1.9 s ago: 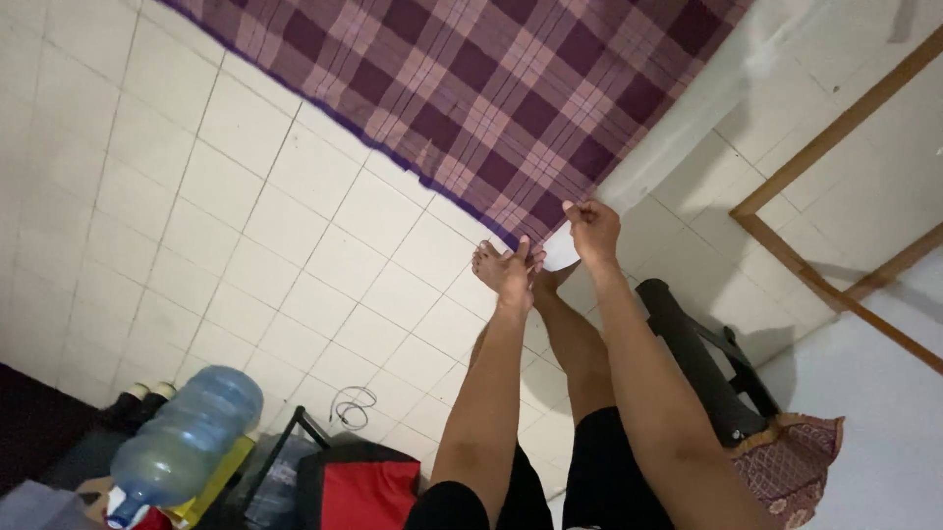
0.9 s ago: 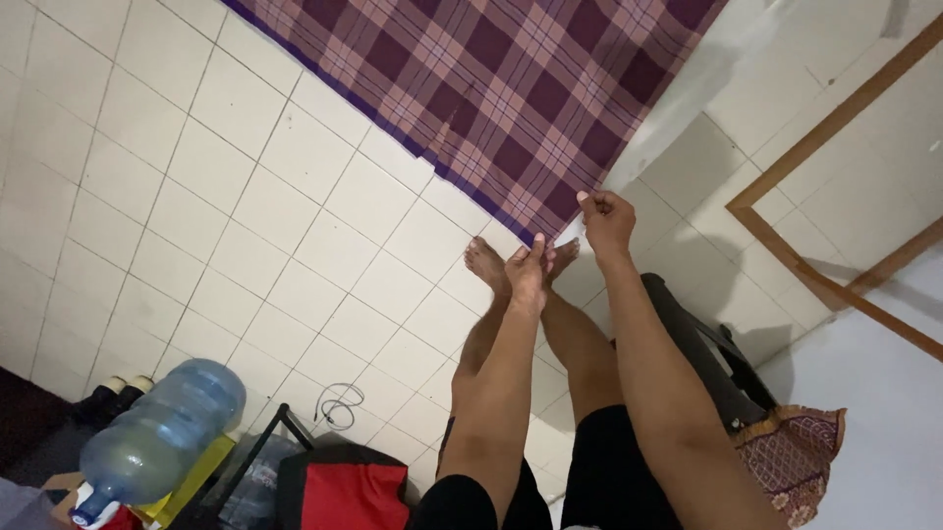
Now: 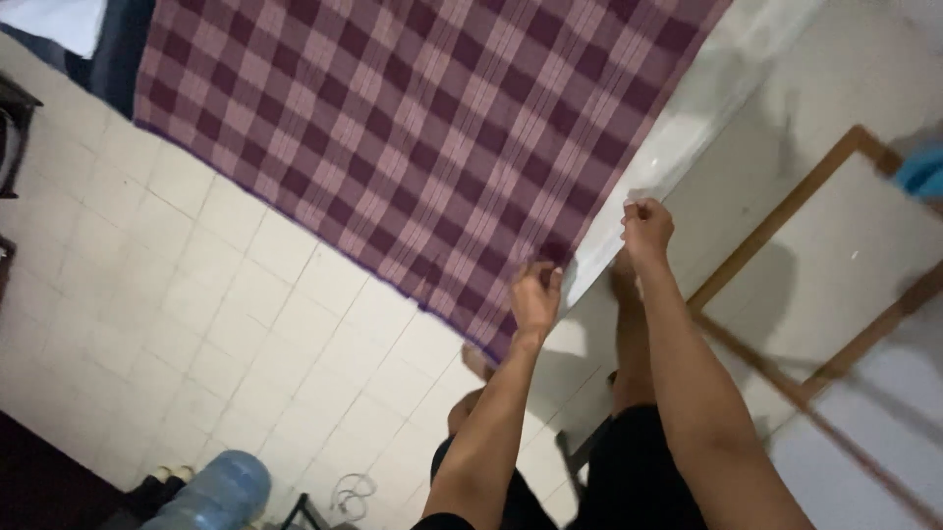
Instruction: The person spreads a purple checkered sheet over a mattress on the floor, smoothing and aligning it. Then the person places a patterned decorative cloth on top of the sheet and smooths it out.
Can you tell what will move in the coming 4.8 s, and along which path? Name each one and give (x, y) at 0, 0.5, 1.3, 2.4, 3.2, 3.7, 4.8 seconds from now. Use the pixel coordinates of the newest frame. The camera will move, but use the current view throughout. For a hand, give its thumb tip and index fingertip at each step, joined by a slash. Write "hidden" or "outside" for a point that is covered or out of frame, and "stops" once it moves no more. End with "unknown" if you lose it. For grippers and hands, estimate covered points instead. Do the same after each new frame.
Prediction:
purple checkered sheet: (413, 118) (450, 96) (471, 18) outside outside outside (452, 80)
left hand: (559, 269)/(552, 265) (633, 162)/(607, 148) (698, 85)/(677, 80) outside outside (729, 58)/(724, 55) (602, 208)/(595, 203)
right hand: (631, 203)/(628, 205) (671, 69)/(685, 77) outside/(749, 4) outside outside outside (664, 127)/(665, 142)

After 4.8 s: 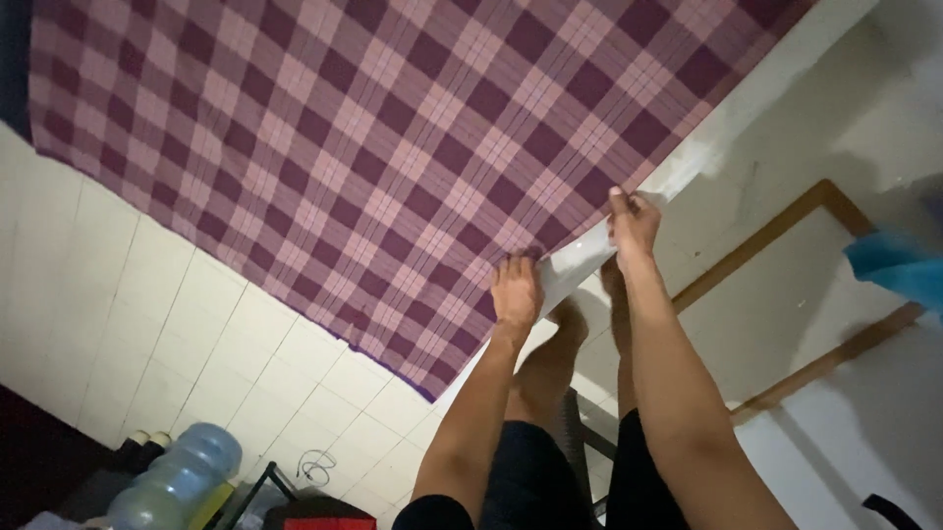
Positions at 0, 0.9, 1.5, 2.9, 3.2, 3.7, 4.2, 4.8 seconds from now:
purple checkered sheet: (376, 132) (387, 149) (347, 226) (314, 278) (293, 289) (272, 260) (262, 253) (237, 229)
left hand: (534, 274)/(528, 268) (495, 339)/(476, 324) (431, 353)/(400, 346) (393, 357)/(388, 367) (347, 339)/(345, 334) (306, 300)/(302, 295) (274, 276)/(275, 277) (157, 225)/(161, 222)
right hand: (606, 196)/(607, 209) (541, 265)/(554, 271) (483, 332)/(490, 336) (446, 395)/(448, 397) (394, 377)/(404, 376) (345, 340)/(346, 343) (304, 319)/(306, 305) (192, 249)/(183, 229)

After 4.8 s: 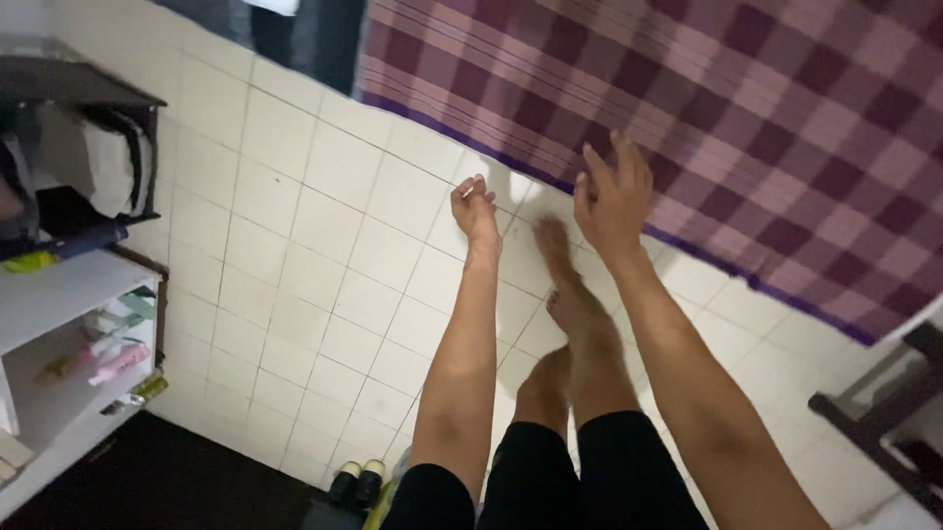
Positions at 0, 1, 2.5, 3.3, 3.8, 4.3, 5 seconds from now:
purple checkered sheet: (685, 118) outside outside stops
left hand: (480, 178)/(473, 179) (370, 96)/(364, 112) (627, 145)/(644, 116) (756, 292)/(813, 266) (718, 384)/(714, 361) (754, 480)/(740, 459) outside
right hand: (582, 176)/(584, 147) (385, 76)/(383, 32) (704, 229)/(716, 234) (836, 300)/(886, 285) (800, 413)/(799, 401) outside outside

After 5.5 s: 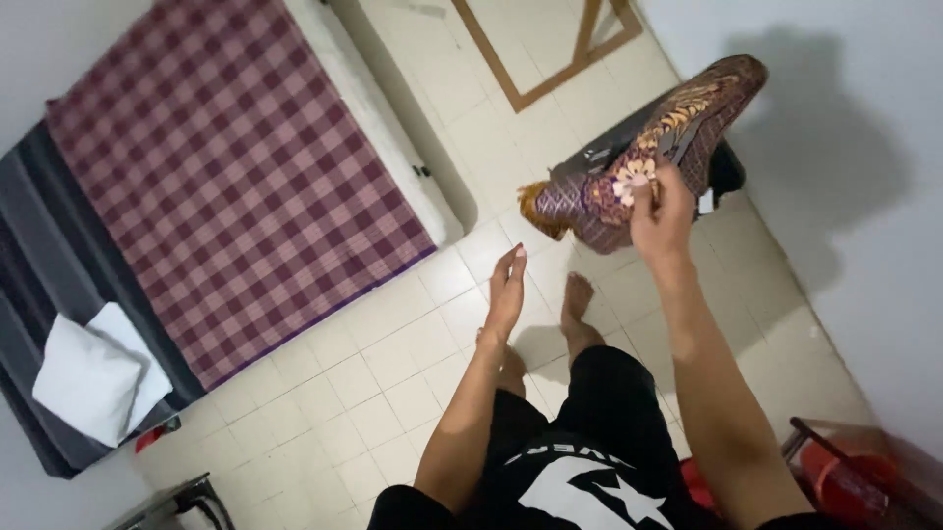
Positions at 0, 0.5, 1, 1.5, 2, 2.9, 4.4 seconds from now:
patterned fringed prayer mat: (656, 155) (505, 276) (400, 339) (471, 297) (441, 256) (375, 163) outside
left hand: (521, 246)/(522, 243) (447, 327)/(453, 331) (403, 339)/(403, 353) (412, 332)/(411, 345) (375, 299)/(366, 305) (254, 151)/(253, 134) (152, 47)/(142, 50)
right hand: (641, 172)/(646, 192) (518, 262)/(525, 269) (451, 330)/(450, 336) (477, 326)/(483, 305) (456, 240)/(444, 229) (342, 112)/(328, 91) outside

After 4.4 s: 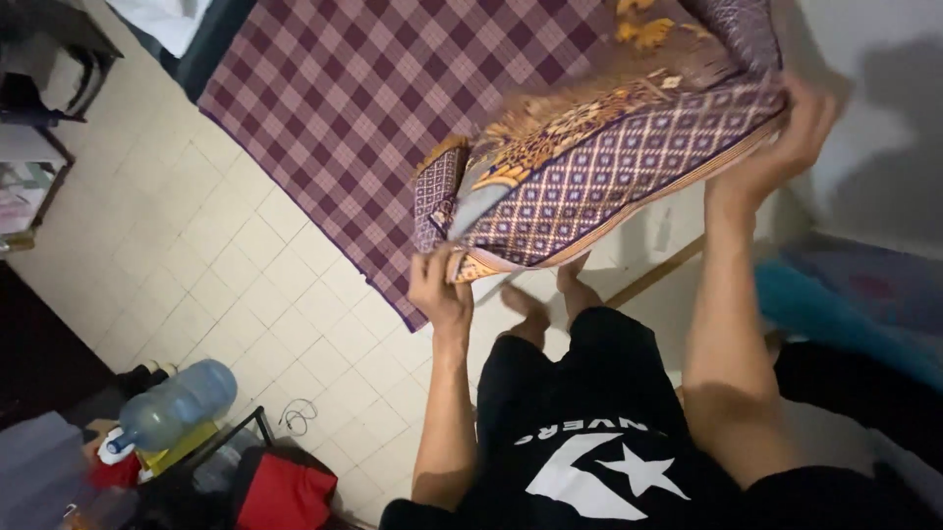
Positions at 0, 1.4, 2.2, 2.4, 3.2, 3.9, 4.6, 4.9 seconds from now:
patterned fringed prayer mat: (604, 147) (550, 144) (569, 150) (568, 152) (568, 176) (557, 197) (542, 210) (524, 217)
left hand: (456, 260)/(451, 245) (638, 189)/(631, 166) (627, 208)/(625, 195) (564, 241)/(558, 228) (487, 255)/(482, 258) (447, 290)/(442, 293) (456, 301)/(453, 301) (410, 299)/(410, 301)
right hand: (786, 95)/(770, 86) (654, 109)/(672, 105) (688, 144)/(708, 134) (613, 183)/(618, 175) (492, 264)/(492, 251) (490, 305)/(493, 300) (450, 278)/(452, 275) (461, 302)/(462, 292)

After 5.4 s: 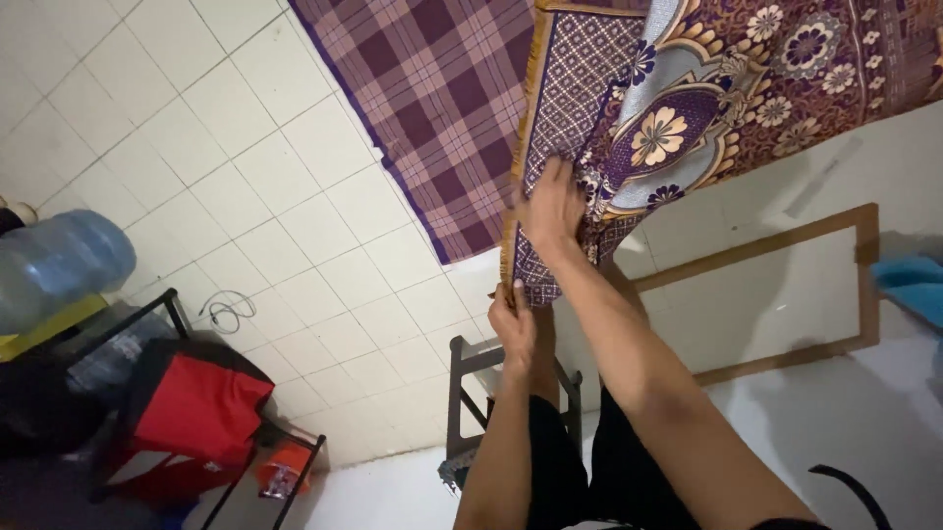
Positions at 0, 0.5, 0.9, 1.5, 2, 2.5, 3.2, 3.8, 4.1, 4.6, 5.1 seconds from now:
patterned fringed prayer mat: (715, 103) (725, 101) (729, 94) (632, 148) (531, 130) (644, 38) (644, 38) (644, 38) (644, 38) (630, 49) (641, 45)
left hand: (517, 280)/(522, 290) (511, 292)/(507, 286) (468, 187)/(460, 179) (473, 108)/(471, 99) (349, 111)/(344, 115) (325, 151)/(318, 136) (439, 255)/(440, 243) (753, 132)/(746, 122) outside outside outside
right hand: (511, 183)/(548, 166) (504, 214)/(506, 207) (497, 216)/(514, 204) (488, 218)/(517, 193) (454, 251)/(457, 243) (416, 285)/(420, 273) (585, 295)/(587, 284) (851, 217)/(848, 202) outside outside outside

